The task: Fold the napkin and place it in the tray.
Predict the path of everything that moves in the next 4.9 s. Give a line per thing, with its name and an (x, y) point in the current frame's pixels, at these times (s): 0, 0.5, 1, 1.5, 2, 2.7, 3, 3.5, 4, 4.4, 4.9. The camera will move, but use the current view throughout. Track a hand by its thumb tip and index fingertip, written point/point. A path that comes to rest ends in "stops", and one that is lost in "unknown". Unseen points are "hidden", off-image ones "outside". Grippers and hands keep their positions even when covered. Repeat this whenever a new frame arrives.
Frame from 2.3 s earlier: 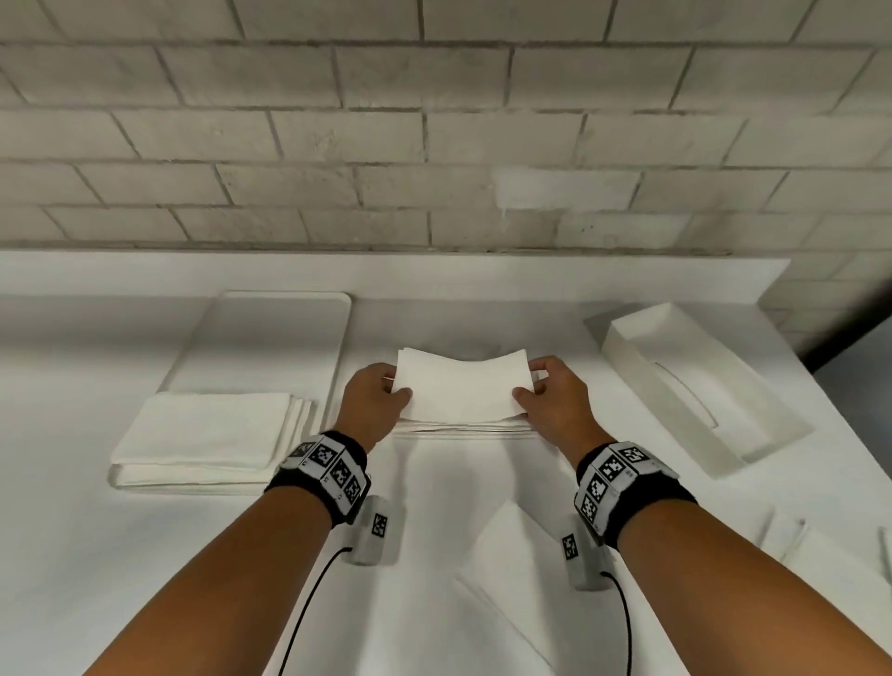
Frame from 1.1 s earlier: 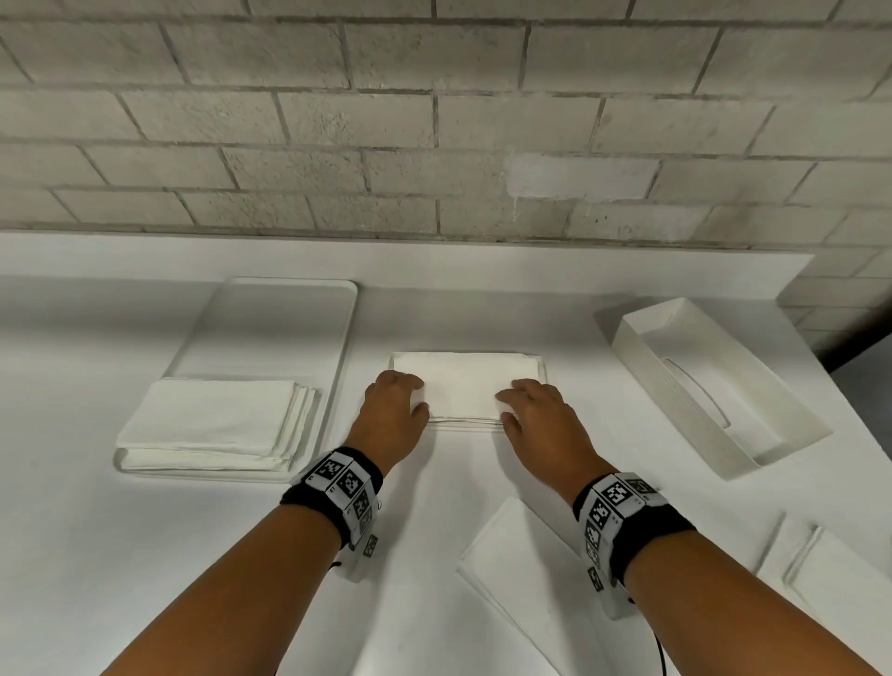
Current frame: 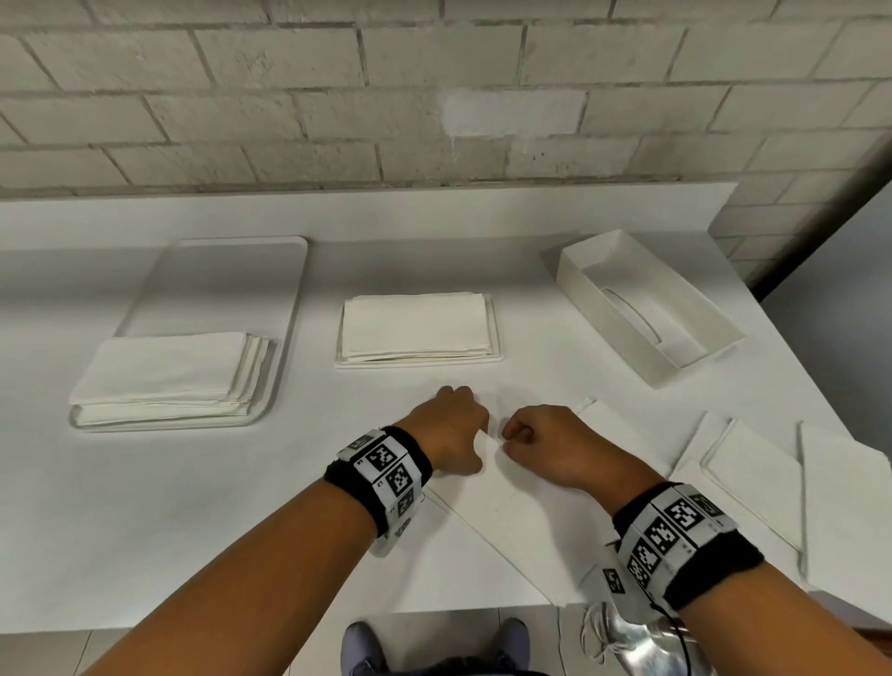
white folded napkin: (519, 513) (496, 492) (395, 442) (358, 432) (353, 421) (354, 416) (364, 382) (421, 313) (421, 320) stops
left hand: (476, 460)/(487, 433) (458, 446)/(469, 442) (322, 439)/(318, 430) (271, 448)/(274, 441) (272, 449)/(272, 437) (270, 445)/(275, 429) (284, 401)/(291, 385) (358, 322)/(365, 313) (362, 325)/(364, 320) (374, 330)/(376, 309) (399, 360)/(398, 342)
right hand: (507, 445)/(503, 440) (491, 477)/(504, 473) (439, 437)/(436, 429) (387, 426)/(392, 416) (386, 419)/(386, 407) (398, 410)/(396, 402) (411, 375)/(409, 360) (468, 316)/(477, 294) (472, 324)/(483, 294) (460, 325)/(455, 309) (472, 346)/(458, 339)

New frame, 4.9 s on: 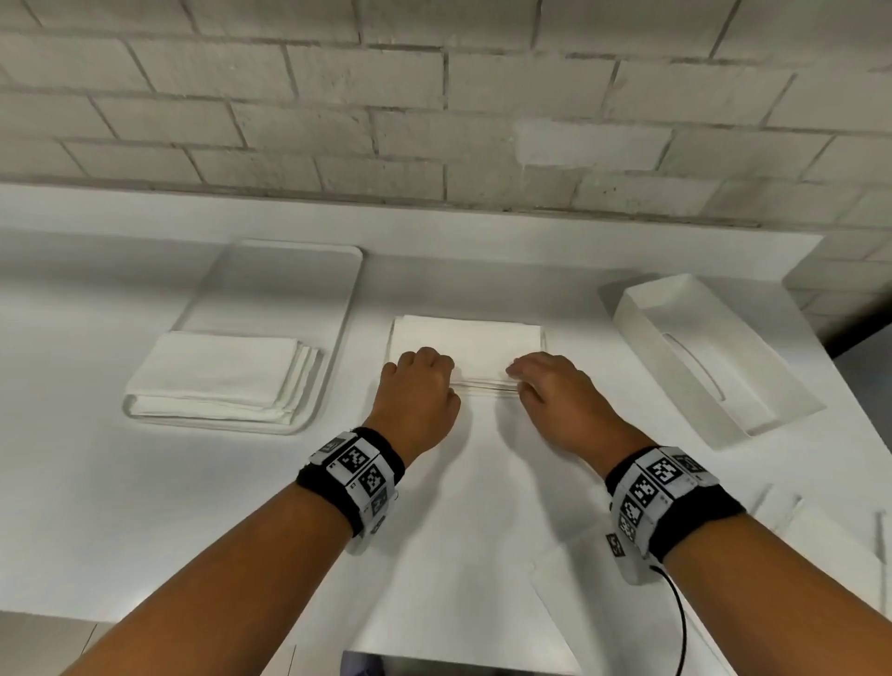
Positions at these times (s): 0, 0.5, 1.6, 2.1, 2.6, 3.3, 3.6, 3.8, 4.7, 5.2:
white folded napkin: (602, 599) (602, 599) (545, 536) (443, 465) (425, 452) (423, 444) (426, 442) (430, 439) (469, 330) (471, 348)
left hand: (448, 390)/(447, 370) (601, 574)/(553, 529) (500, 515)/(506, 515) (387, 471)/(385, 457) (364, 469)/(365, 456) (364, 461)/(365, 450) (363, 460)/(367, 443) (362, 459)/(371, 437) (403, 344)/(408, 332) (409, 353)/(412, 342)
right hand: (524, 385)/(510, 374) (608, 465)/(587, 463) (564, 525)/(548, 501) (496, 468)/(495, 466) (482, 471)/(484, 442) (477, 464)/(484, 452) (480, 462)/(486, 453) (484, 459)/(489, 445) (529, 354)/(538, 334) (526, 368)/(538, 348)

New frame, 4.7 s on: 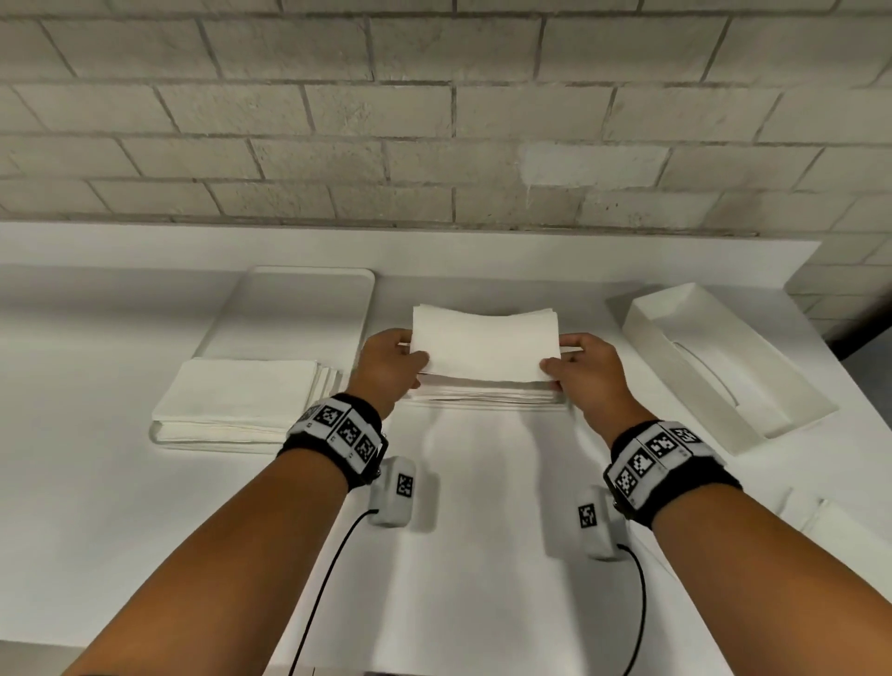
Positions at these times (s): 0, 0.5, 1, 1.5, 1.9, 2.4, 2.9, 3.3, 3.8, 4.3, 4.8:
white folded napkin: (485, 344) (486, 362) stops
white folded napkin: (692, 522) (692, 522) (692, 522) (692, 522) (692, 522) (692, 522) (718, 577) (668, 539) (555, 497) (493, 484) (484, 463)
left hand: (422, 359)/(427, 348) (427, 369)/(429, 358) (447, 385)/(447, 373) (533, 404)/(539, 391) (673, 490)/(653, 456) (667, 511)/(644, 471) (666, 522)/(686, 499) (607, 490)/(631, 482) (487, 461)/(497, 445) (424, 478)/(430, 475) (417, 467)/(421, 466)
right hand: (545, 365)/(552, 345) (541, 379)/(552, 359) (516, 379)/(506, 371) (619, 385)/(599, 383) (721, 482)/(701, 472) (707, 531)/(704, 508) (688, 528)/(689, 499) (672, 529)/(665, 516) (610, 501)/(611, 500) (553, 473)/(552, 473) (550, 469)/(550, 464)

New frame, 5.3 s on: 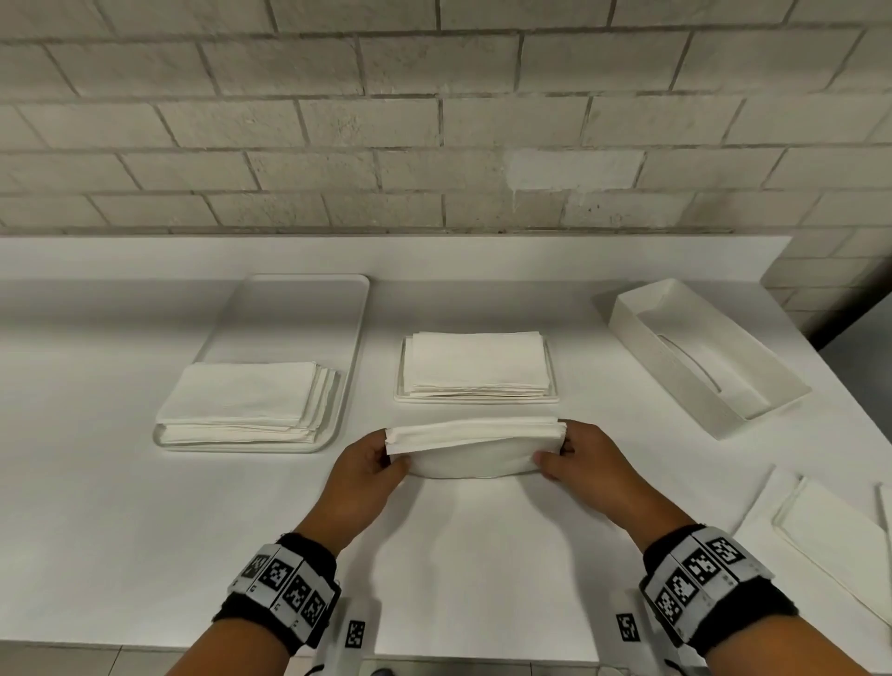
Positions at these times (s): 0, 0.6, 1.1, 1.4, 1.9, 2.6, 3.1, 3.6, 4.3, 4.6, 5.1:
white folded napkin: (475, 447) (478, 438) (476, 350) (475, 354) stops
white folded napkin: (780, 555) (780, 555) (780, 555) (780, 555) (780, 555) (780, 555) (780, 555) (842, 605) (631, 482) (541, 456) (477, 447)
left hand: (406, 458)/(419, 438) (402, 445)/(413, 434) (408, 358)/(414, 347) (412, 362)/(416, 351) (436, 366)/(439, 341) (547, 404)/(551, 396) (768, 564)/(702, 523) (747, 570)/(745, 546) (536, 470)/(536, 454) (469, 451)/(472, 438) (422, 456)/(423, 439)
right hand: (535, 456)/(528, 441) (539, 447)/(532, 429) (536, 357)/(541, 334) (532, 360)/(534, 339) (503, 371)/(499, 356) (586, 407)/(568, 409) (797, 513)/(751, 500) (782, 584)/(743, 533) (659, 480)/(670, 474) (577, 451)/(575, 431) (531, 457)/(529, 442)

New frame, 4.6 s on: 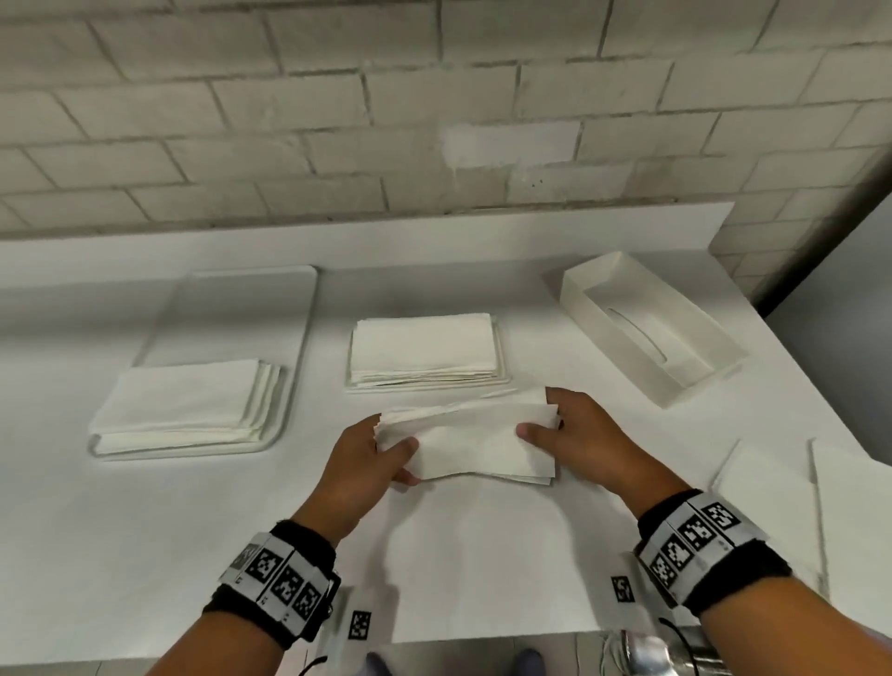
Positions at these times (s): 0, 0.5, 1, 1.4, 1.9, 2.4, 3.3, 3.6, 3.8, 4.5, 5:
white folded napkin: (470, 439) (402, 435) (397, 445) (400, 435) (406, 441) (408, 440) (404, 451) (400, 455) (400, 455) (391, 441) (393, 435)
left hand: (409, 439)/(413, 425) (362, 447)/(364, 430) (360, 443)/(359, 430) (365, 450)/(361, 435) (358, 456)/(360, 451) (354, 445)/(355, 421) (334, 448)/(342, 397) (316, 490)/(356, 456) (339, 509)/(359, 450) (334, 446)/(340, 441) (340, 449)/(341, 429)
right hand: (517, 430)/(514, 410) (474, 439)/(472, 424) (470, 441)/(464, 429) (471, 436)/(478, 428) (474, 441)/(468, 432) (471, 428)/(472, 409) (476, 438)/(466, 416) (500, 457)/(459, 434) (486, 449)/(461, 428) (460, 419)/(456, 410) (449, 415)/(444, 399)

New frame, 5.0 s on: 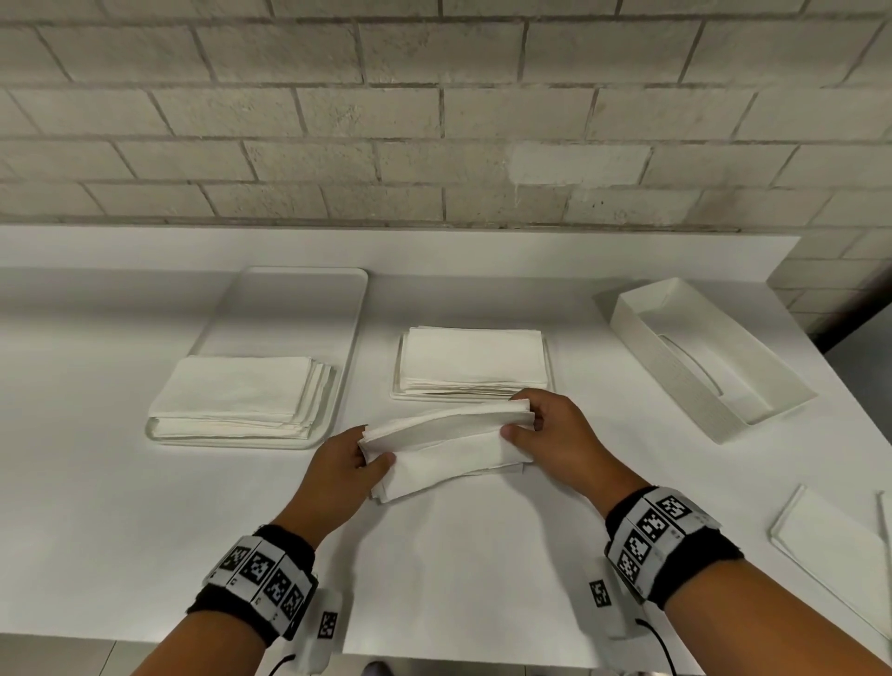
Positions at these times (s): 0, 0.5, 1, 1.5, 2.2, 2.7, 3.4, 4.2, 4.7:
white folded napkin: (447, 446) (446, 430) (448, 439) (470, 344) (473, 355) stops
white folded napkin: (832, 548) (832, 548) (832, 548) (832, 548) (832, 548) (832, 548) (832, 548) (751, 533) (576, 484)
left hand: (391, 455)/(393, 434) (385, 444)/(392, 436) (380, 456)/(397, 442) (407, 359)/(412, 356) (432, 361)/(431, 329) (573, 397)/(576, 391) (829, 530)/(823, 506) (727, 500)/(765, 501) (524, 472)/(526, 436)
right hand: (503, 431)/(500, 414) (499, 430)/(499, 413) (501, 439)/(494, 428) (522, 354)/(529, 334) (509, 367)/(504, 346) (615, 402)/(599, 398) outside/(862, 551) (802, 532)/(786, 521) (631, 489)/(634, 487)

